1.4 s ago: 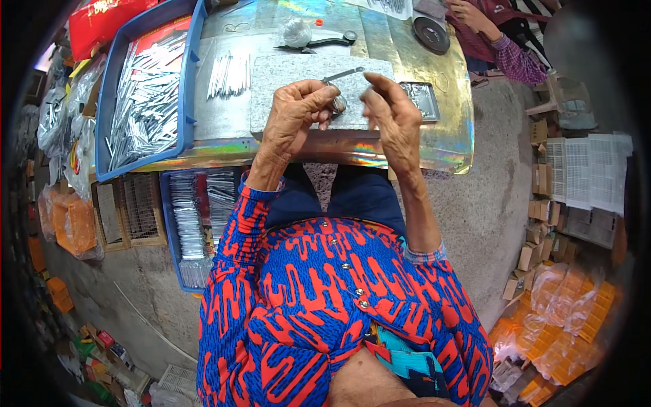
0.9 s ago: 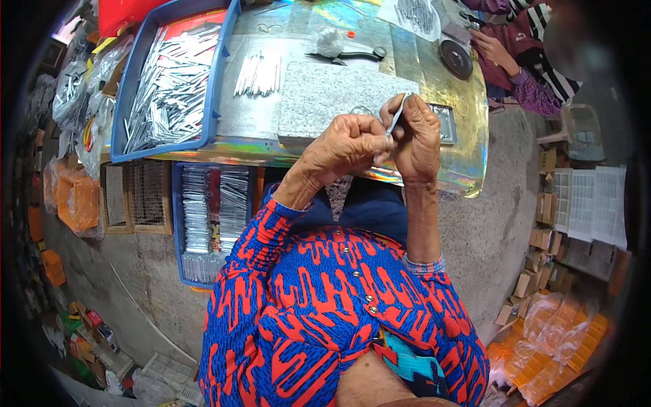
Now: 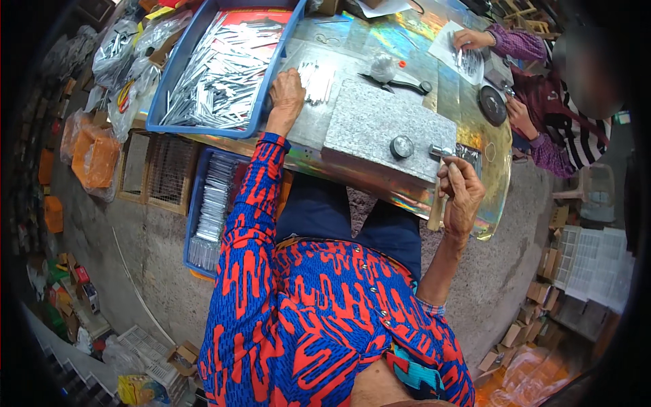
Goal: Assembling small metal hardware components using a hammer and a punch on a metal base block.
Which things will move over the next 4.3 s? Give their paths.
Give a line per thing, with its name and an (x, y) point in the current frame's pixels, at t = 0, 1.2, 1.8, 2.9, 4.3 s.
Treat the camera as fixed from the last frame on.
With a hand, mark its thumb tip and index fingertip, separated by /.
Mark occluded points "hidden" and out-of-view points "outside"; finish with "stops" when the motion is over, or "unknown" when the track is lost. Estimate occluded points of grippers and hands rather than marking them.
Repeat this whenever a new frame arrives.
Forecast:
thin silver metal strip: hidden hidden (206, 77) (385, 138) (417, 141)
left hand: (294, 81)/(292, 80) (243, 101)/(239, 95) (212, 74)/(210, 73) (387, 144)/(390, 135) (410, 160)/(414, 162)
right hand: (454, 165)/(448, 160) (470, 176)/(467, 171) (469, 171)/(469, 165) (473, 168)/(473, 170) (440, 160)/(439, 145)

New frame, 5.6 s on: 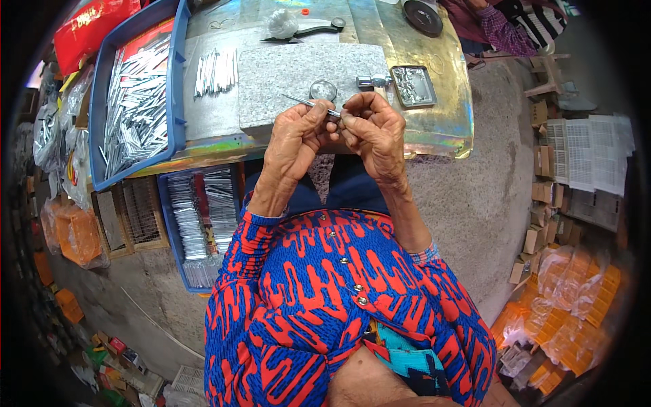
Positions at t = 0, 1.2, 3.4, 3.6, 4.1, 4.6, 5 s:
wooden-handled ball-peen hammer: (376, 83) (376, 83) (376, 83) (376, 83) (384, 91) (384, 87) (388, 108)
thin silver metal strip: (310, 105) (301, 80) (328, 91) (331, 95) (332, 95) (329, 95) (324, 78)
left hand: (318, 104)/(330, 107) (316, 86)/(318, 85) (322, 82)/(323, 81) (322, 80)/(325, 80) (324, 82)/(328, 79) (325, 85)/(321, 81) (321, 76)/(324, 77)
right hand: (349, 117)/(350, 105) (342, 113)/(341, 93) (323, 109)/(333, 98) (368, 110)/(380, 103) (392, 119)/(392, 115) (390, 118)/(399, 104) (394, 120)/(387, 132)

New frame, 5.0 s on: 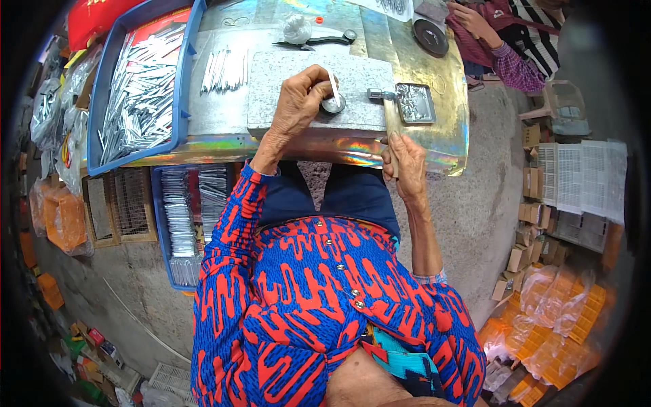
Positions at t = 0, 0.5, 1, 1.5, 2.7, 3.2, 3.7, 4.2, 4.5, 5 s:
thin silver metal strip: (334, 88) (351, 84) (368, 117) hidden hidden hidden hidden hidden hidden hidden
thin silver metal strip: hidden hidden hidden hidden hidden hidden (205, 92) (323, 105) (337, 101) (327, 119)
left hand: (331, 85)/(334, 86) (341, 93)/(340, 101) (362, 134)/(355, 140) (214, 66)/(213, 67) (177, 101)/(175, 98) (151, 99)/(151, 97) (208, 98)/(210, 93) (325, 113)/(326, 112) (332, 118)/(333, 119) (324, 122)/(327, 115)
right hand: (396, 134)/(387, 145) (363, 97)/(361, 81) (389, 84)/(364, 95) (377, 105)/(366, 99) (407, 115)/(399, 109) (435, 116)/(431, 112) (418, 109)/(419, 107) (426, 108)/(428, 108) (421, 104)/(419, 101) (364, 115)/(359, 108)

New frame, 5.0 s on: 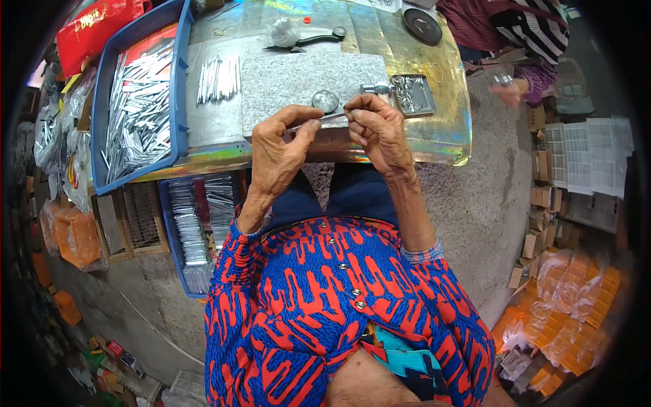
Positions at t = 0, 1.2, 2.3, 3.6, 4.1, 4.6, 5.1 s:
thin silver metal strip: (319, 121) (305, 126) (303, 127) (310, 75) (324, 78) (324, 89) (326, 103)
left hand: (316, 124)/(319, 117) (297, 116)/(305, 128) (306, 119)/(305, 122) (321, 78)/(322, 79) (326, 84)/(324, 84) (324, 90)/(322, 89) (326, 90)/(324, 91)
right hand: (356, 113)/(351, 106) (340, 137)/(336, 131) (341, 143)/(339, 133) (351, 124)/(352, 102) (353, 120)/(354, 101) (332, 75)/(323, 86) (363, 119)/(377, 110)

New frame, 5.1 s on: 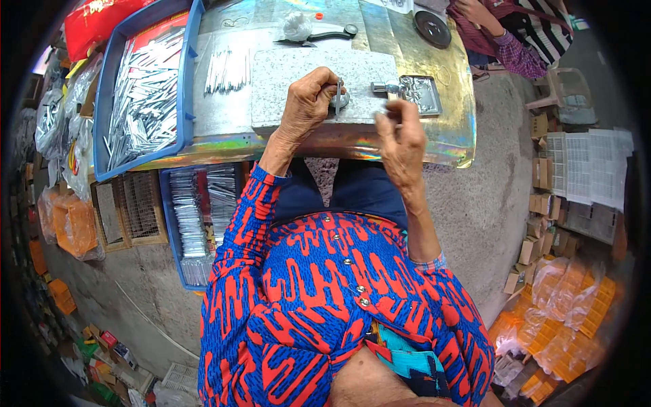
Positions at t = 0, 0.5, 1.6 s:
wooden-handled ball-peen hammer: (390, 95) (398, 108) (392, 120)
thin silver metal strip: (338, 98) (340, 98) (328, 79)
right hand: (374, 115)/(388, 108) (399, 130)/(396, 130) (396, 132)/(394, 145)

